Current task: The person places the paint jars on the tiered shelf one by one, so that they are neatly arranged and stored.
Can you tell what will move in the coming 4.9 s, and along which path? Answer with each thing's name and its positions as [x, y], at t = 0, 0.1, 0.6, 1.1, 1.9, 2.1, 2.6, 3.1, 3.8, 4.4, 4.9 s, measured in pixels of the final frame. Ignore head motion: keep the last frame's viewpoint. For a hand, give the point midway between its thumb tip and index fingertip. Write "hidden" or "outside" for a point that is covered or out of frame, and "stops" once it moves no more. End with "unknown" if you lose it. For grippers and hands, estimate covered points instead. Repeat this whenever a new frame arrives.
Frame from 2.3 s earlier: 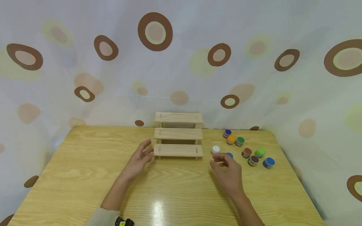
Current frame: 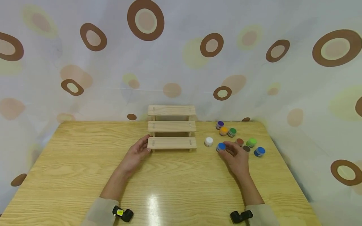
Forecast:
blue-lidded paint jar: [221, 148] [220, 148] [219, 148] [211, 149] [177, 142] [171, 136] [165, 121] [162, 113] [159, 109] stops
right hand: [225, 145] [224, 145] [222, 145] [213, 145] [180, 139] [174, 133] [169, 118] [165, 110] [163, 106] [165, 106] [169, 111]

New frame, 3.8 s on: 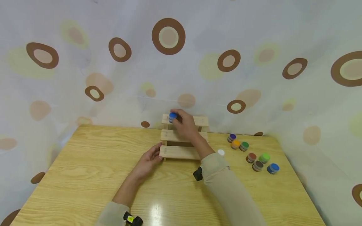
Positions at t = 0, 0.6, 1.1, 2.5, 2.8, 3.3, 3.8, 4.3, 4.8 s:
right hand: [177, 115] [179, 115] [182, 120] [191, 141] [194, 145] [198, 147] [202, 147] [209, 148] [216, 152]

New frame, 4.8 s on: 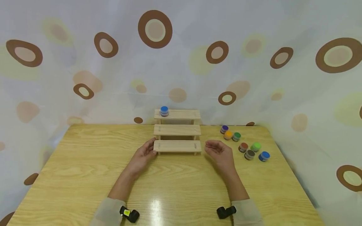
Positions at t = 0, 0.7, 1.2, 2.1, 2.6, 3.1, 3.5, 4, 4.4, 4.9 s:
white-lidded paint jar: [214, 145] [214, 145] [214, 145] [213, 145] [211, 142] [210, 136] [205, 130] [198, 125] [189, 118] [182, 113]
right hand: [209, 144] [218, 145] [221, 144] [217, 142] [215, 139] [213, 134] [209, 127] [203, 123] [195, 116] [187, 111]

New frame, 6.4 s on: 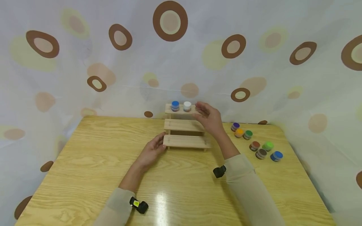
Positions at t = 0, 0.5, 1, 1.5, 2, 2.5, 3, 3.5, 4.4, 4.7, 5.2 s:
right hand: [198, 109] [206, 114] [217, 123] [225, 128] [232, 132] [236, 134] [240, 134] [243, 134] [246, 128] [245, 128] [240, 130]

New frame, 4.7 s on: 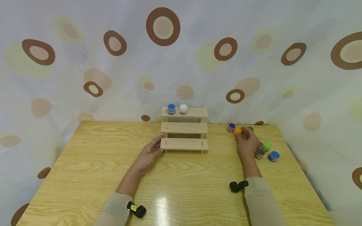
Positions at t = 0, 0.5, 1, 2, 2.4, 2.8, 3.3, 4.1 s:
orange-lidded paint jar: [238, 131] [233, 133] [226, 131] [213, 114] [208, 113] [203, 110] [197, 110] [196, 110]
right hand: [241, 129] [237, 130] [230, 127] [217, 113] [212, 110] [207, 108] [201, 108] [208, 110]

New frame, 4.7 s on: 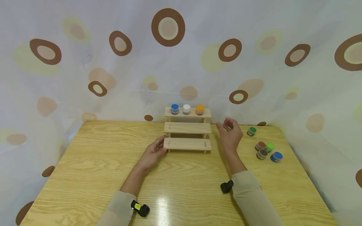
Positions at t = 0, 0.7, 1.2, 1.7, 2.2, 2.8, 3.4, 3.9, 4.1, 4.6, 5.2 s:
purple-lidded paint jar: hidden [233, 128] [234, 127] [234, 127] [233, 128] [227, 125] [221, 123] [212, 124] [209, 126] [198, 126] [184, 126]
right hand: [223, 120] [238, 128] [236, 126] [237, 125] [236, 125] [229, 123] [225, 122] [216, 122] [212, 124] [201, 124] [188, 124]

